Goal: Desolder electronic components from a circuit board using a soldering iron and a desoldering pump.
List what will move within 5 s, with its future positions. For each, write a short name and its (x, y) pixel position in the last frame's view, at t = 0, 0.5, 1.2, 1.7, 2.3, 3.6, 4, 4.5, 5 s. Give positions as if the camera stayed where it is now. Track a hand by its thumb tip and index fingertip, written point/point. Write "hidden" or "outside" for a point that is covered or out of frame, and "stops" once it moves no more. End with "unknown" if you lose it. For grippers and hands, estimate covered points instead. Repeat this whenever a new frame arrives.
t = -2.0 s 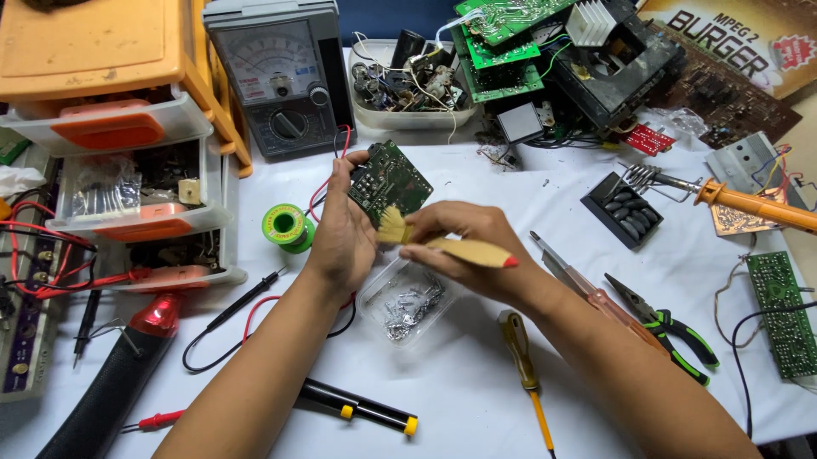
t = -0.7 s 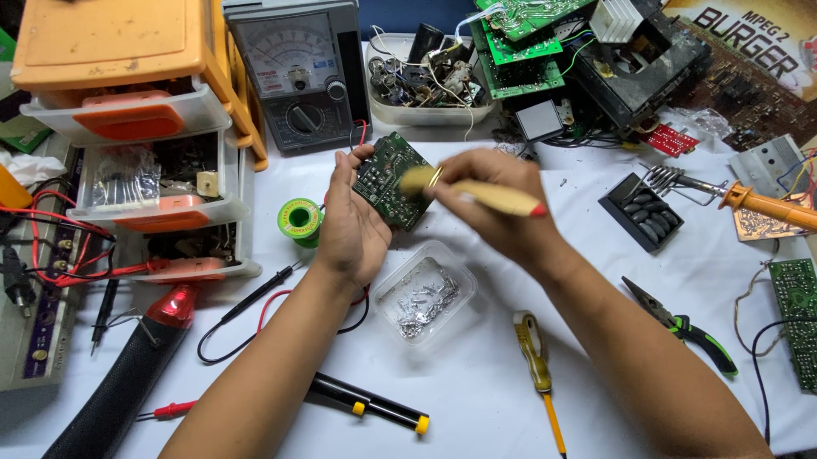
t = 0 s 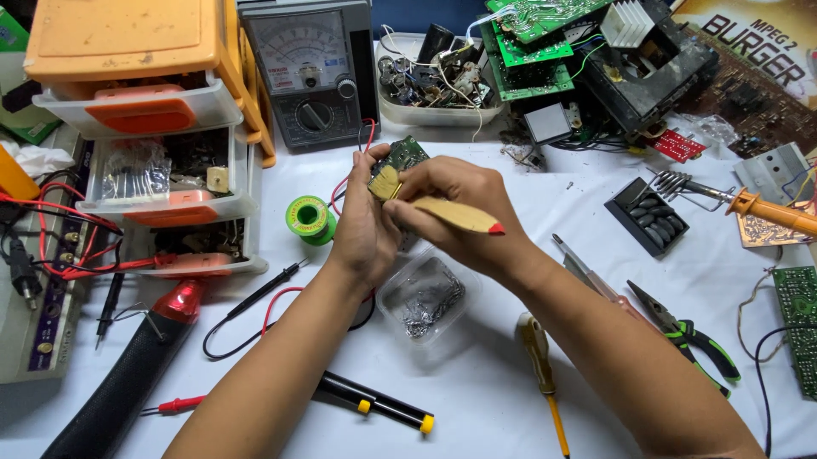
small green and brown circuit board: (401, 166) (408, 182) (405, 169) (404, 170) (392, 166) (409, 173) (415, 177) (417, 179) (429, 171)
wooden brush with red tip: (435, 208) (477, 186) (488, 215) (495, 204) (460, 217) (496, 282) (517, 316) (542, 252) (522, 292)
clear plastic tub of solder scraps: (425, 301) (425, 301) (425, 301) (425, 301) (425, 301) (427, 294) (447, 322) stops
left hand: (354, 158)/(383, 152) (357, 152)/(390, 142) (354, 156)/(378, 132) (353, 153)/(378, 131) (343, 154)/(360, 132) (349, 154)/(375, 138) (363, 157)/(382, 142) (356, 160)/(384, 141) (394, 176)/(390, 144)
right hand: (393, 204)/(402, 199) (428, 176)/(439, 173) (442, 197)/(451, 191) (448, 182)/(459, 185) (427, 213)/(435, 212) (462, 268)/(477, 265) (487, 302)/(507, 314) (499, 263)/(517, 256) (516, 292)/(541, 289)

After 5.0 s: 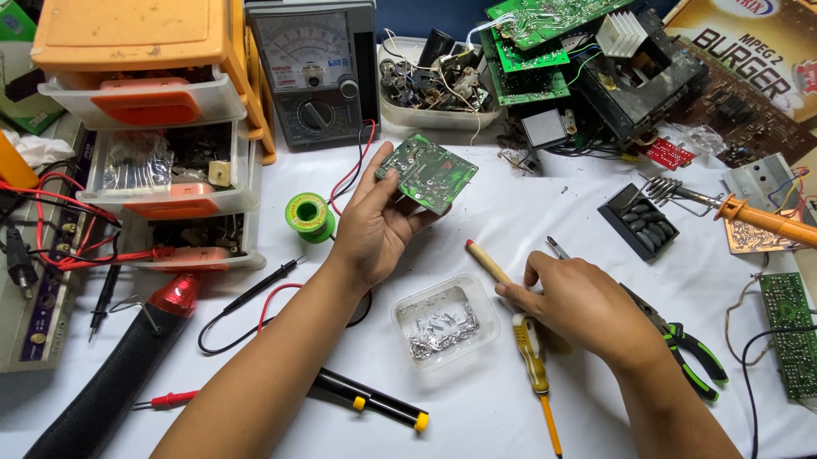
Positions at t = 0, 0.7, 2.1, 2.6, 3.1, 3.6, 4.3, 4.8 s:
small green and brown circuit board: (426, 172) (454, 186) (463, 189) (462, 190) (462, 193) (468, 190) (475, 188) (474, 186)
left hand: (392, 176)/(389, 145) (420, 179)/(429, 166) (416, 186)/(422, 163) (434, 202)/(421, 181) (434, 202)/(421, 185) (438, 202)/(426, 177) (441, 203)/(435, 170) (433, 193)/(432, 170)
right hand: (510, 292)/(534, 290) (497, 197)/(495, 196) (489, 212)/(488, 212) (489, 215)/(489, 216) (488, 217)/(490, 217) (492, 214)/(495, 217) (500, 210)/(503, 212) (501, 207)/(502, 209)

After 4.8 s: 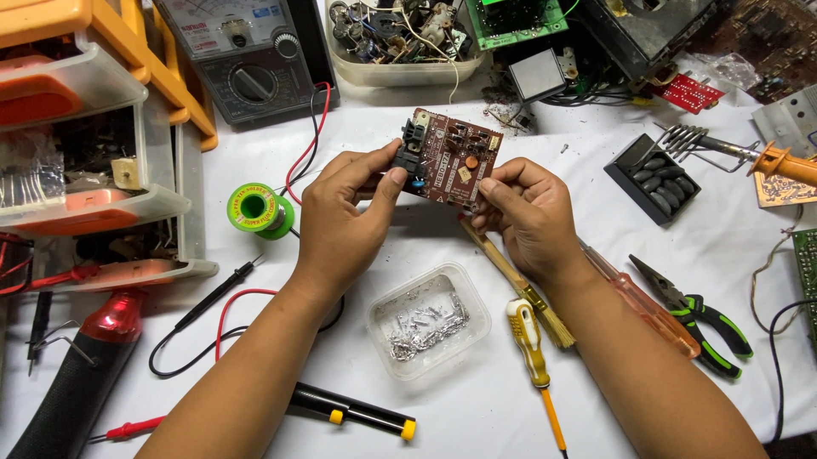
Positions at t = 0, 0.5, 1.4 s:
small green and brown circuit board: (449, 158) (450, 156) (431, 195)
left hand: (396, 173)/(394, 143) (416, 193)/(391, 125) (397, 158)/(386, 161)

